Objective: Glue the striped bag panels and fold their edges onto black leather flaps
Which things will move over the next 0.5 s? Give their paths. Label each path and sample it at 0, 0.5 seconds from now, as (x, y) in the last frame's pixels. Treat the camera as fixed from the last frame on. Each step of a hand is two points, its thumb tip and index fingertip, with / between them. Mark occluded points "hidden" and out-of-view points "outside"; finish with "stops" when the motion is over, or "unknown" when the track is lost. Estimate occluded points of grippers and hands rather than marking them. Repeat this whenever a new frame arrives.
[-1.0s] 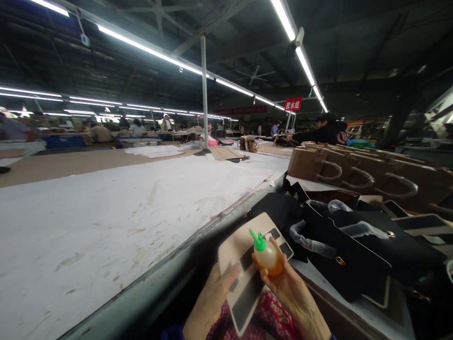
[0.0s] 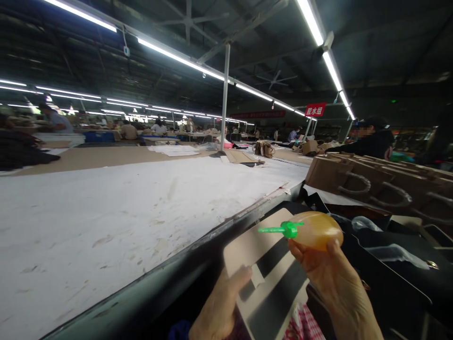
beige and black striped bag panel: (265, 279) (276, 288)
left hand: (253, 266)/(253, 257) (263, 278)/(263, 259)

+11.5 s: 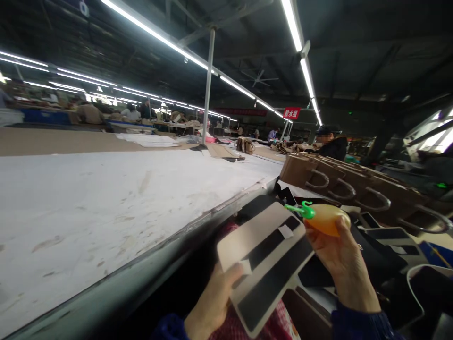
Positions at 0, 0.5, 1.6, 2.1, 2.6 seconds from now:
glue squeeze bottle with green nozzle: (326, 219) (279, 252) hidden (304, 250) (292, 276)
beige and black striped bag panel: (263, 264) (266, 271) (258, 247) (258, 260) (261, 253)
left hand: (247, 264)/(246, 256) (251, 269)/(250, 255) (238, 262)/(241, 249) (231, 266)/(234, 259) (235, 282)/(235, 266)
right hand: (335, 215)/(323, 208) (279, 256)/(281, 239) unknown

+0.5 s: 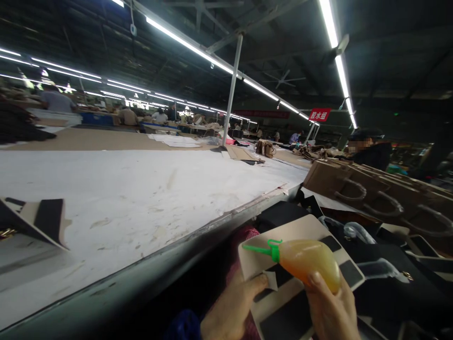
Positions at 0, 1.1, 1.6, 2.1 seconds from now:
glue squeeze bottle with green nozzle: (308, 263) hidden (340, 267) (328, 292)
beige and black striped bag panel: (294, 281) (286, 254) (285, 269) (288, 261)
left hand: (278, 276)/(275, 261) (265, 266)/(267, 254) (256, 269)/(257, 263) (260, 286)/(258, 270)

